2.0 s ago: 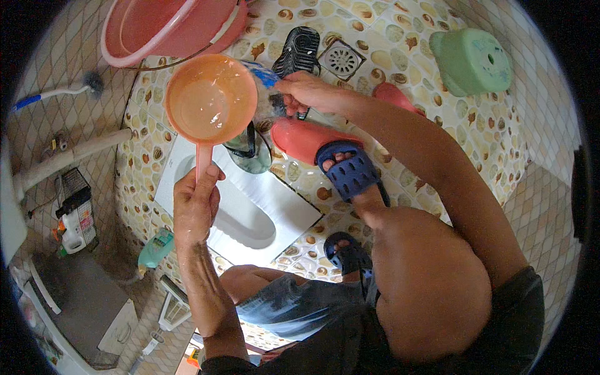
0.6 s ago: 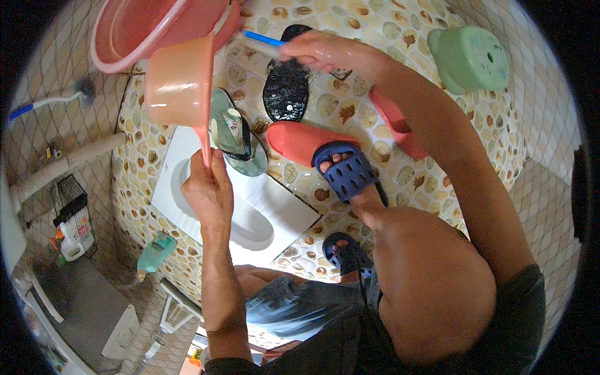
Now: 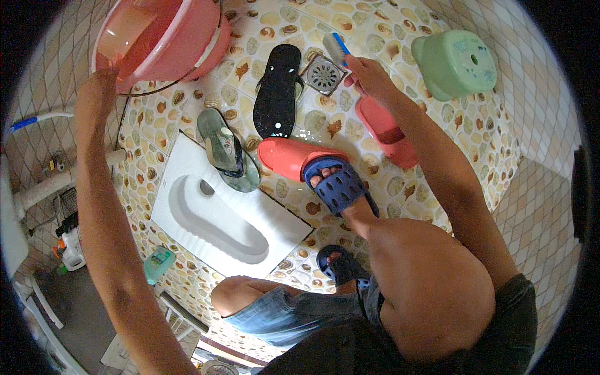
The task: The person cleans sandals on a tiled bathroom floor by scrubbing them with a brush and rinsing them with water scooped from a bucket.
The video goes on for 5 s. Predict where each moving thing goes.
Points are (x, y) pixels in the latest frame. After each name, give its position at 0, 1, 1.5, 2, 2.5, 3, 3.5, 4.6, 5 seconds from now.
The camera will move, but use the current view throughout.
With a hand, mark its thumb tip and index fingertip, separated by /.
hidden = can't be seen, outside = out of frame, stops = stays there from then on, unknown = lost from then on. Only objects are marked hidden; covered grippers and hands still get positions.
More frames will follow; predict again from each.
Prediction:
orange plastic water scoop: (125, 33) (156, 46) (256, 81) (260, 82) (270, 78) (270, 85) (282, 94) (210, 97) (188, 91)
blue scrub brush: (339, 52) (316, 72) (319, 90) (321, 86) (323, 96) (320, 99) (318, 102) (360, 44) (377, 86)
left hand: (122, 74)/(110, 74) (121, 130)/(151, 121) (226, 128)/(246, 142) (234, 127)/(247, 145) (248, 119)/(256, 140) (251, 130)/(255, 149) (270, 141)/(266, 150) (224, 151)/(231, 150) (189, 162)/(193, 157)
right hand: (344, 56)/(343, 70) (326, 67)/(325, 91) (328, 78)/(326, 102) (331, 81)/(325, 100) (324, 111)/(324, 111) (332, 114)/(333, 98) (320, 109)/(319, 99) (366, 70)/(368, 66) (382, 100)/(388, 100)

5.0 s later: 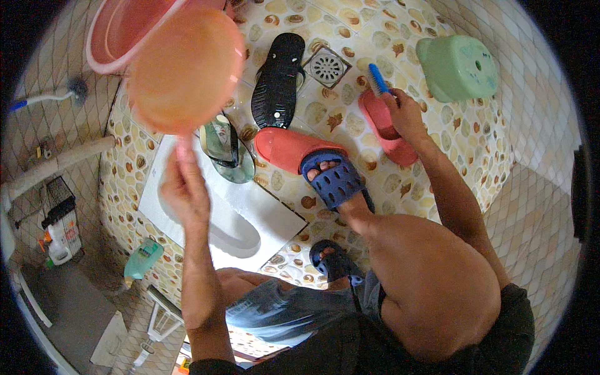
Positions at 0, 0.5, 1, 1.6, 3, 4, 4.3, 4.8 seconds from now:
orange plastic water scoop: (186, 72) (145, 11) outside outside (270, 49) (314, 37) (289, 52) (348, 18)
blue scrub brush: (379, 82) (381, 104) (383, 116) (343, 33) (378, 26) hidden hidden hidden
red slide sandal: (386, 129) (386, 129) (387, 123) (374, 98) (357, 64) (374, 67) (385, 66) (382, 62)
left hand: (182, 149)/(186, 144) (124, 33)/(115, 39) (92, 38)/(99, 44) (171, 54)/(179, 80) (241, 94)/(237, 119) (291, 79)/(275, 99) (271, 94)/(259, 109) (320, 65)/(300, 78)
right hand: (383, 97)/(388, 97) (391, 121)/(393, 117) (391, 136)/(390, 124) (341, 52)/(340, 56) (367, 46)/(360, 45) (384, 47)/(365, 43) (405, 49)/(392, 41) (374, 47)/(368, 34)

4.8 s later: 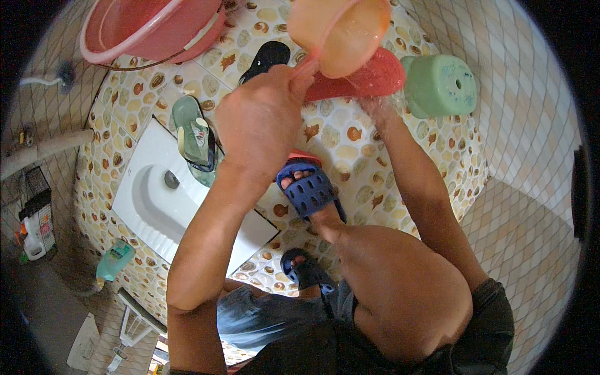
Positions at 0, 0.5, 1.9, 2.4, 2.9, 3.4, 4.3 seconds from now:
orange plastic water scoop: (339, 33) (235, 62) (121, 13) (143, 8) outside (202, 45) (257, 56)
blue scrub brush: hidden (389, 54) (281, 112) (290, 128) (291, 124) (297, 66) (308, 40)
red slide sandal: (366, 77) (369, 100) (376, 98) stops
red slide sandal: (300, 158) (300, 158) (317, 118) (334, 112) (340, 105) (323, 94) (300, 90)
left hand: (307, 76)/(286, 87) (210, 115)/(212, 131) (63, 94)/(82, 107) (122, 25)/(107, 40) (69, 64)/(79, 67) (123, 124)/(134, 142) (203, 108)/(189, 117)
right hand: (360, 61)/(355, 49) (382, 74)/(383, 75) (306, 122)/(302, 115) (320, 129)/(316, 126) (317, 124)/(315, 121) (312, 92)/(310, 86) (294, 64)/(288, 63)

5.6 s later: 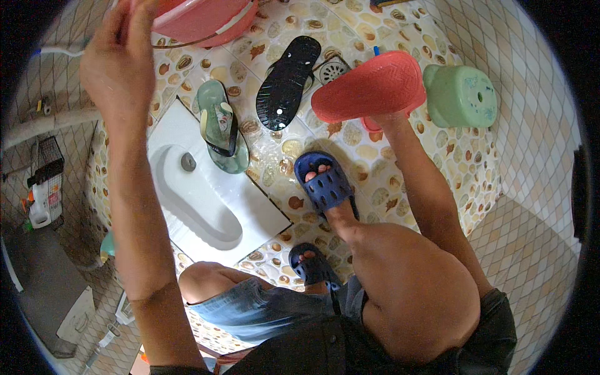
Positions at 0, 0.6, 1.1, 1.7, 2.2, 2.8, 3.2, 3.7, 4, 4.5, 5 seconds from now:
blue scrub brush: (377, 51) (365, 72) (400, 67) (379, 67) (353, 70) (341, 97) (328, 111) (341, 135) (321, 126) (318, 107) (335, 140)
red slide sandal: (368, 88) (344, 108) (358, 104) (362, 112) (346, 120) (339, 129) stops
left hand: (154, 5)/(138, 8) (156, 3)/(146, 14) (171, 1)/outside (150, 3)/(144, 2) (163, 14)/(157, 5) (154, 14)/(148, 12) (159, 13)/(150, 6) (146, 13)/(141, 6) (154, 17)/(147, 8) (155, 5)/(149, 3) (149, 8)/(142, 5)
right hand: (387, 74)/(369, 65) (363, 98)/(351, 93) (388, 85)/(389, 87) (374, 86)/(377, 91) (351, 88)/(358, 90) (345, 115)/(353, 103) (336, 126)/(338, 103) (353, 148)/(346, 125) (332, 138)/(327, 116) (329, 116)/(323, 92) (344, 145)/(337, 119)

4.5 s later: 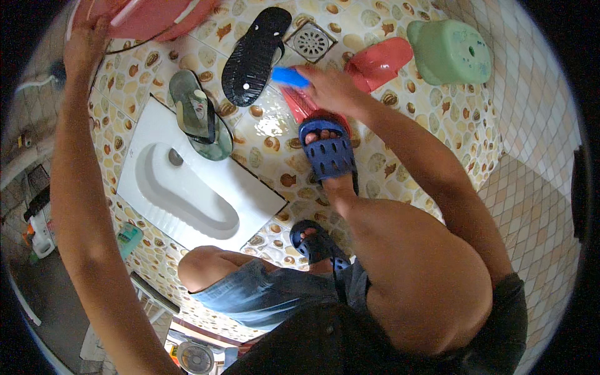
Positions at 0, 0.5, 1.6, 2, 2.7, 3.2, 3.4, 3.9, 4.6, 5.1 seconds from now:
orange plastic water scoop: (105, 9) (109, 8) (108, 7) (105, 10) (104, 6) outside outside outside outside (190, 49)
blue scrub brush: (292, 79) (315, 110) (318, 104) (318, 92) (325, 92) (304, 70) (335, 108) (329, 106) (329, 104) (323, 97)
left hand: (107, 17)/(102, 17) (102, 22)/(96, 20) (106, 20)/(100, 19) (104, 22)/(98, 23) (104, 25)/(93, 30) (116, 17)/(111, 14) (99, 23)/(99, 18) (101, 22)/(100, 27) (73, 41)/(79, 49) (142, 126)/(149, 135)
right hand: (305, 86)/(294, 63) (324, 114)/(313, 88) (328, 113)/(322, 89) (331, 105)/(324, 77) (328, 101)/(329, 75) (315, 82)/(312, 58) (345, 123)/(342, 101) (344, 121)/(337, 98) (344, 116)/(341, 96) (334, 109)/(331, 88)

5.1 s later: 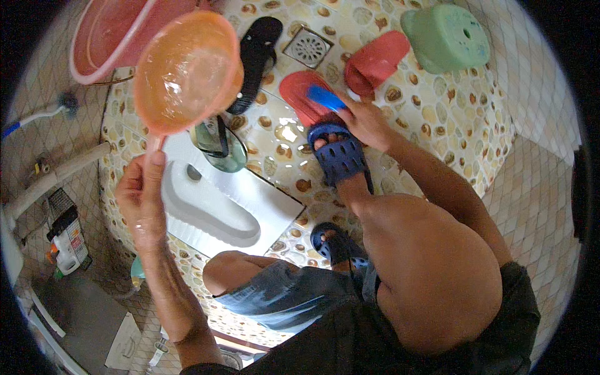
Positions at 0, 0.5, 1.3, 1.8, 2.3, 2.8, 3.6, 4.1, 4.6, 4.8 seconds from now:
orange plastic water scoop: (187, 73) (255, 115) (252, 137) (254, 142) (270, 129) (248, 136) (256, 133) (252, 137) (241, 137) (233, 138)
blue scrub brush: (327, 99) (303, 94) (312, 105) (300, 105) (291, 90) (312, 92) (301, 84) (262, 72) (385, 86) (384, 111)
red slide sandal: (309, 100) (309, 100) (309, 100) (309, 100) (309, 100) (309, 100) (309, 100) (315, 106) (320, 99) (325, 100)
left hand: (153, 150)/(162, 157) (233, 166)/(222, 170) (231, 188)/(225, 195) (234, 190)/(226, 196) (246, 179)/(237, 184) (228, 187)/(222, 194) (235, 180)/(229, 188) (232, 189)/(227, 198) (225, 192)/(222, 202) (217, 191)/(215, 200)
right hand: (340, 111)/(334, 89) (317, 105)/(310, 81) (324, 109)/(314, 94) (315, 109)/(306, 90) (307, 107)/(298, 83) (323, 104)/(319, 83) (311, 94)/(307, 72) (282, 87)/(289, 71) (365, 102)/(373, 111) (366, 120)/(368, 130)

